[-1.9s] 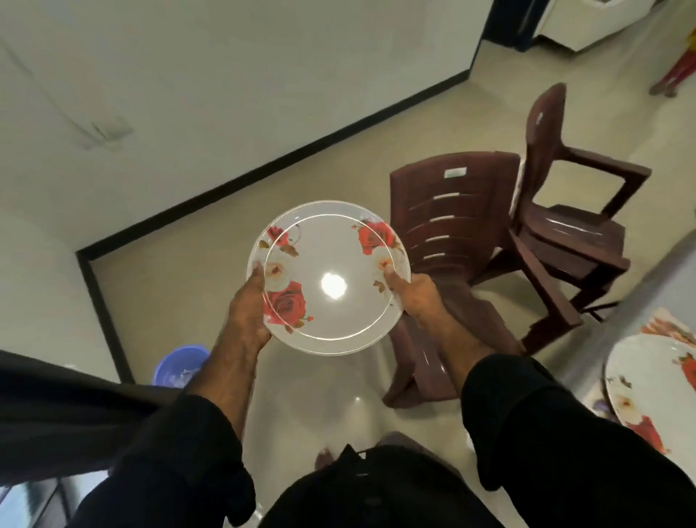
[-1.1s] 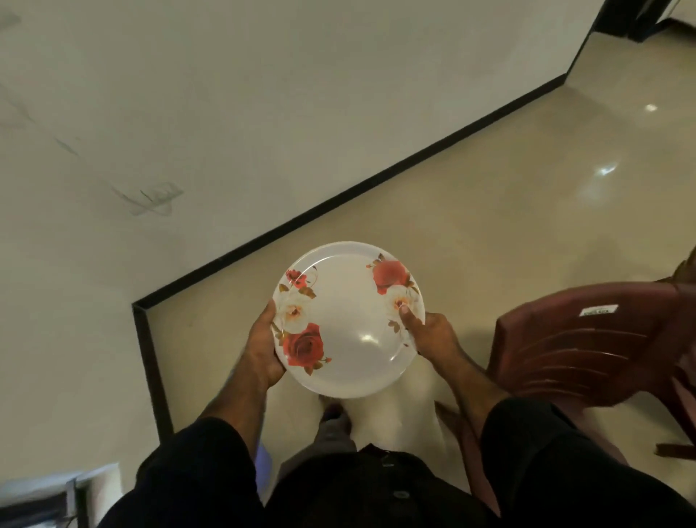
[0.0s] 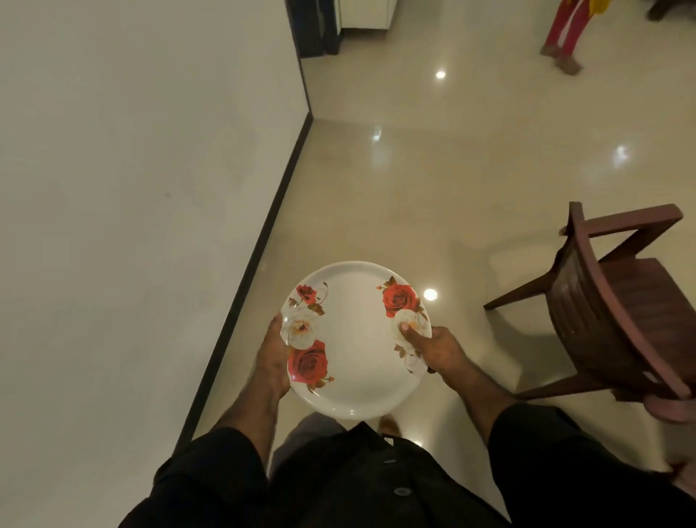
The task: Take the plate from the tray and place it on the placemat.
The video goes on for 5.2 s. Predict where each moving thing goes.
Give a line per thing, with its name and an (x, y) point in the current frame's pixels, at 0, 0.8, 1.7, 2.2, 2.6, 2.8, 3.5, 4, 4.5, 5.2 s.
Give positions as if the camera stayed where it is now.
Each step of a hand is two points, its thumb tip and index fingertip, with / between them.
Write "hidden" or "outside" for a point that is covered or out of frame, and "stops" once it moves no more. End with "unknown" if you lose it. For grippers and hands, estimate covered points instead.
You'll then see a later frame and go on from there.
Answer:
white plate with red roses: (356, 340) (431, 170) (617, 102) outside outside outside outside outside outside outside
left hand: (294, 310)/(311, 335) (404, 112)/(411, 132) (633, 31)/(621, 63) outside outside outside outside outside outside outside
right hand: (403, 323)/(403, 346) (466, 150)/(462, 169) (670, 76)/(652, 93) outside outside outside outside outside outside outside

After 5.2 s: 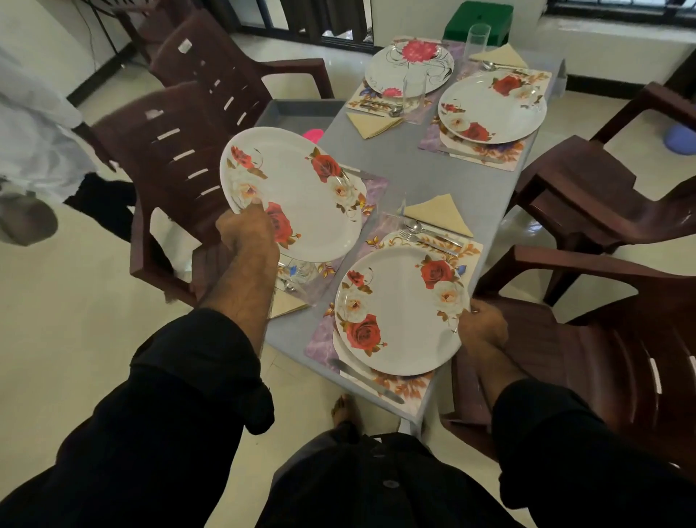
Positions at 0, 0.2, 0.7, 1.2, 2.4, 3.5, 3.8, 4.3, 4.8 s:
white plate with red roses: (401, 310) (395, 309) (393, 306) (391, 304) (379, 287) stops
white plate with red roses: (291, 194) (295, 195) (290, 194) (291, 189) (285, 193) (304, 212) stops
left hand: (258, 199)/(247, 208) (261, 201)/(250, 209) (257, 201)/(245, 211) (256, 196)/(244, 205) (244, 207)/(244, 201) (264, 199)/(267, 196) (265, 203)/(266, 198) (263, 202)/(264, 198) (264, 208)/(267, 200)
right hand: (459, 305)/(467, 303) (454, 306)/(461, 303) (453, 310)/(459, 311) (438, 296)/(448, 301) (326, 218)/(331, 208) (345, 248)/(346, 246) (346, 243)/(352, 248) (344, 239)/(344, 242) (349, 237)/(353, 241)

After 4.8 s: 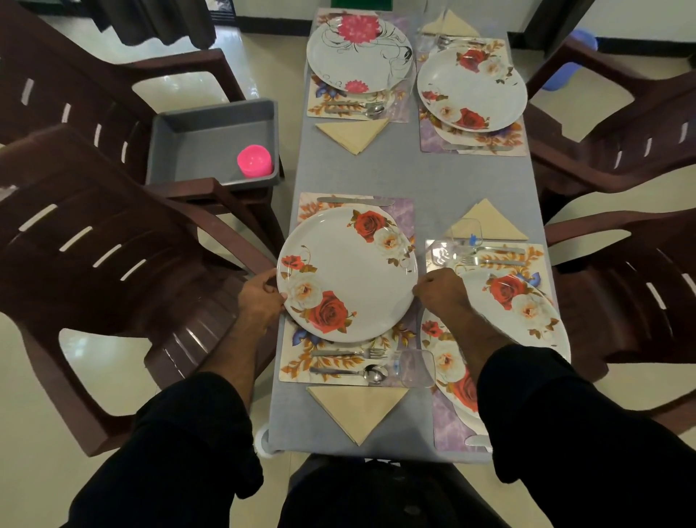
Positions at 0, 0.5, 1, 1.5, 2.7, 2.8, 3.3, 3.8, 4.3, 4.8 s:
left hand: (289, 289)/(282, 274) (292, 286)/(276, 276) (251, 327)/(225, 316) outside outside outside outside outside outside outside
right hand: (416, 288)/(419, 290) (413, 292)/(419, 292) (371, 273)/(377, 267) (258, 487)/(266, 469) outside outside outside outside outside outside

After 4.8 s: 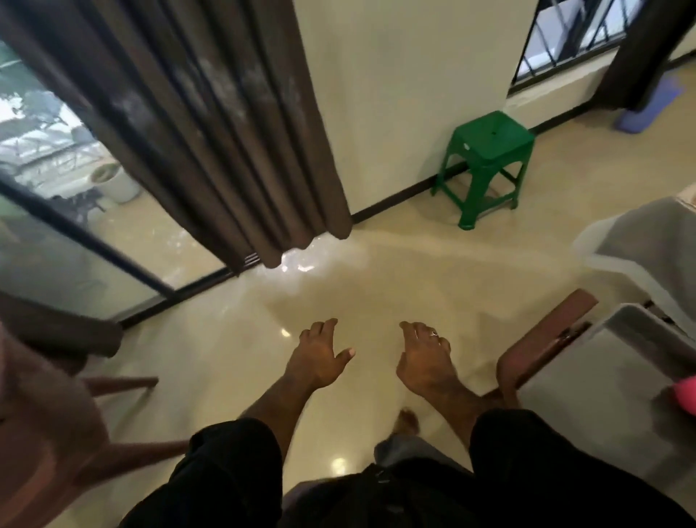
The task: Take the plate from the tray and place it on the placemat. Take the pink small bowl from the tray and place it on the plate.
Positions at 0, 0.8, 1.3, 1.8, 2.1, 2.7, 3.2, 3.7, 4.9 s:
small pink bowl: hidden hidden hidden hidden hidden hidden outside (603, 81) outside
small pink bowl: (686, 394) (686, 394) (686, 394) (686, 394) outside outside outside (568, 57) outside
left hand: (351, 348)/(332, 321) (528, 251)/(540, 237) (626, 296)/(647, 288) (690, 360)/outside outside outside outside (580, 37)/(590, 42) outside
right hand: (410, 368)/(406, 334) (552, 304)/(590, 321) (610, 359)/(645, 370) (679, 384)/(695, 407) outside outside outside (610, 69)/(627, 48) outside

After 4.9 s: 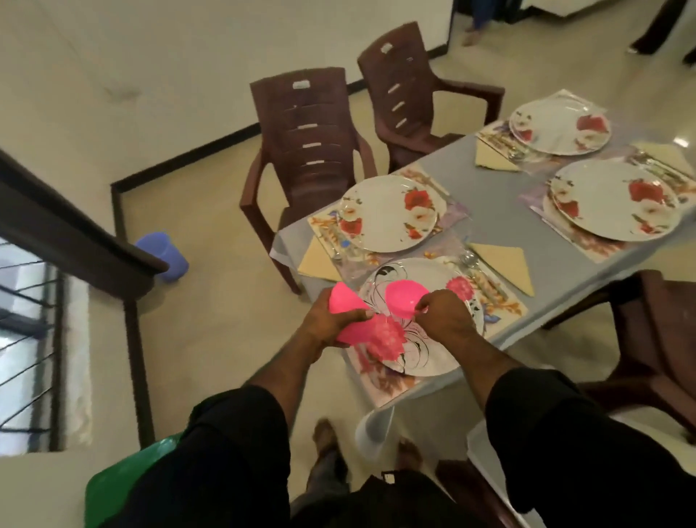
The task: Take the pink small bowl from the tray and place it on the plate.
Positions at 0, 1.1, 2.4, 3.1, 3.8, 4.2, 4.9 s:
small pink bowl: (406, 298) (432, 271) (431, 271) (442, 267) stops
small pink bowl: hidden hidden hidden (291, 195) (312, 165) (361, 211) (356, 213)
small pink bowl: (349, 315) (385, 281) (381, 276) (282, 230) (282, 195) (322, 199) (328, 189)
left hand: (373, 313)/(344, 290) (404, 277)/(381, 258) (400, 270)/(377, 255) (285, 207)/(288, 217) (279, 167)/(282, 182) (326, 175)/(319, 188) (332, 167)/(327, 179)
right hand: (418, 318)/(418, 314) (419, 285)/(440, 249) (426, 288)/(444, 247) (316, 214)/(322, 220) (330, 178)/(352, 189) (365, 231)/(384, 231) (356, 241)/(375, 211)

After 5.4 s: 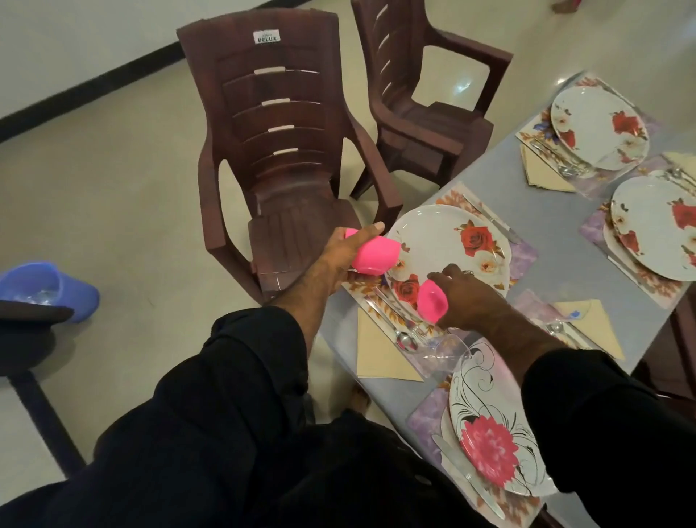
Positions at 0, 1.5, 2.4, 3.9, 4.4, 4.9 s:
small pink bowl: (433, 300) (417, 308) hidden hidden hidden hidden
small pink bowl: hidden (166, 251) (52, 116) outside outside outside
small pink bowl: (374, 254) (152, 288) outside outside outside outside
left hand: (384, 228)/(362, 235) (149, 281)/(171, 274) outside outside outside outside
right hand: (433, 333)/(431, 277) (198, 279)/(198, 274) (57, 124)/(86, 135) outside outside outside

